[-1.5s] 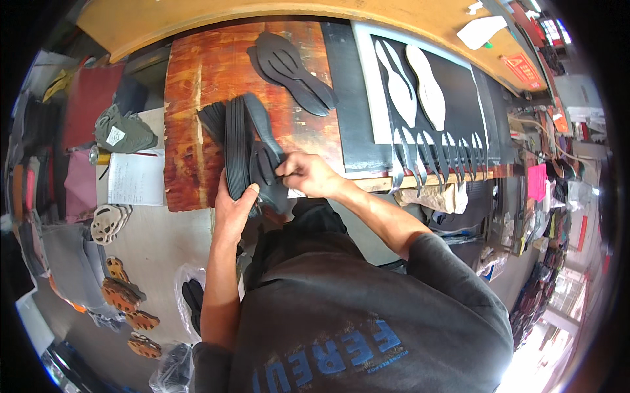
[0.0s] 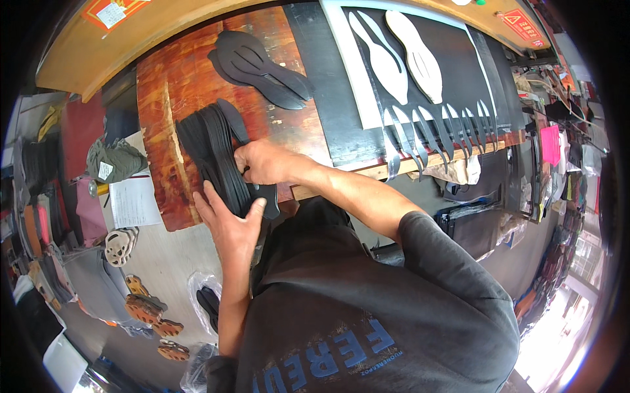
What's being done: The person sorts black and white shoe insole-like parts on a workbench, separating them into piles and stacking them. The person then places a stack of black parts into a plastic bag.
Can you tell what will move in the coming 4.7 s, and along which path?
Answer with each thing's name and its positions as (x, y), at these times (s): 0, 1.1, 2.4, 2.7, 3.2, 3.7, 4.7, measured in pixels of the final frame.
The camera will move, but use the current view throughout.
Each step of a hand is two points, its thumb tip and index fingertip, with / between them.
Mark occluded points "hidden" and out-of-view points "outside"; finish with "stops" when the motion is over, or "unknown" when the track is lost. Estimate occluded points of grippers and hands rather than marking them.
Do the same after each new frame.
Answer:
thick stack of black insoles: (219, 160) (218, 161) (191, 176) (192, 179) (198, 174) (227, 165) (247, 142)
thin bunch of black slotted insoles: (246, 152) (245, 163) (241, 163) (233, 169) (229, 170) hidden hidden
left hand: (260, 203)/(206, 183) (227, 213)/(211, 183) (208, 209)/(181, 196) (209, 212)/(183, 197) (228, 208)/(191, 188) (217, 194)/(220, 184) (226, 193)/(203, 162)
right hand: (252, 177)/(244, 170) (244, 211)/(241, 191) (295, 135)/(290, 120) (258, 166)/(255, 157) (227, 174)/(231, 168) (234, 179)/(230, 163) (292, 84)/(260, 94)

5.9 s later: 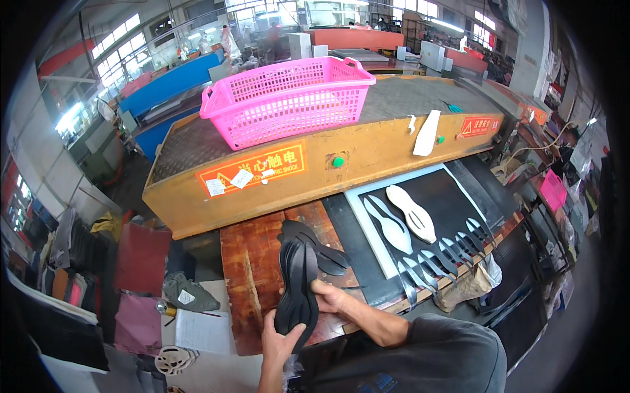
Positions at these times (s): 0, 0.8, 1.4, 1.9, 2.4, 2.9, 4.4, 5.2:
thick stack of black insoles: (297, 291) (293, 291) (291, 343) outside outside outside stops
left hand: (302, 327)/(277, 310) (302, 326)/(299, 310) (309, 370)/(297, 358) outside outside outside outside outside
right hand: (318, 280)/(284, 277) (280, 278)/(283, 272) (278, 303)/(273, 309) (275, 369)/(272, 364) outside outside outside outside

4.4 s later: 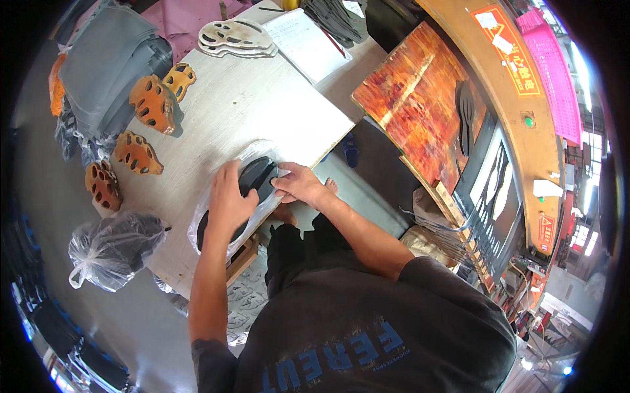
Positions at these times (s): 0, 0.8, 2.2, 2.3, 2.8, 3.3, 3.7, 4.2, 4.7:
left hand: (252, 186)/(238, 162) (259, 195)/(252, 194) (228, 188)/(218, 172) (236, 190)/(228, 174) (220, 183)/(218, 165) (371, 198)/(359, 208) (418, 141)/(404, 147) (407, 106)/(391, 106) (498, 130)/(487, 133)
right hand: (272, 180)/(278, 169) (277, 179)/(270, 161) (283, 174)/(276, 163) (285, 162)/(277, 157) (329, 186)/(318, 176) (409, 176)/(403, 170) (451, 157)/(453, 156) (462, 184)/(460, 180) (489, 298)/(489, 301)

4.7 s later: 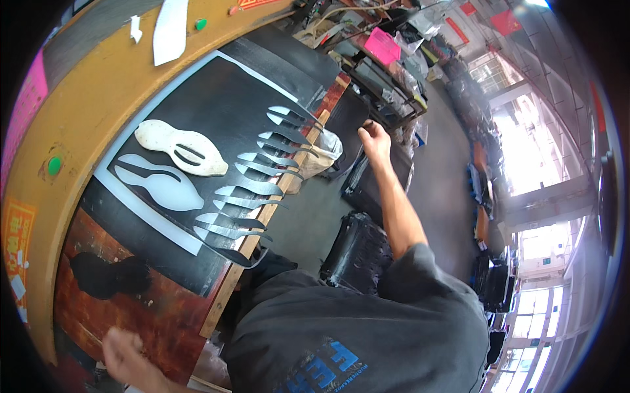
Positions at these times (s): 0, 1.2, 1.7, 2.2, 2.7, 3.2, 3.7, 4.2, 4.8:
small pile of black insoles: (110, 276) (134, 304) (99, 283) stops
cream insole-shaped cutting die: (181, 148) (181, 148) (173, 140) (176, 144) (164, 122) stops
white cutting board with black sheet: (207, 152) (207, 152) (207, 152) (207, 152) (198, 136) (191, 123) (191, 124) (196, 128) (196, 129)
reddish wooden sliding press table: (167, 231) (167, 231) (167, 231) (167, 231) (149, 221) (140, 206) (139, 209) (143, 206) (143, 213)
left hand: (111, 333)/(126, 338) (154, 290)/(122, 297) (216, 215)/(202, 204) (216, 216)/(201, 204) (212, 211)/(199, 199) (177, 188)/(165, 180) (167, 195)/(156, 186) (215, 177)/(215, 183) (212, 172)/(210, 180)
right hand: (361, 129)/(365, 124) (252, 134)/(250, 121) (187, 162)/(176, 139) (184, 167)/(177, 143) (209, 133)/(210, 121) (221, 104)/(219, 105) (209, 110)/(206, 112) (215, 37)/(208, 47) (248, 69)/(246, 81)

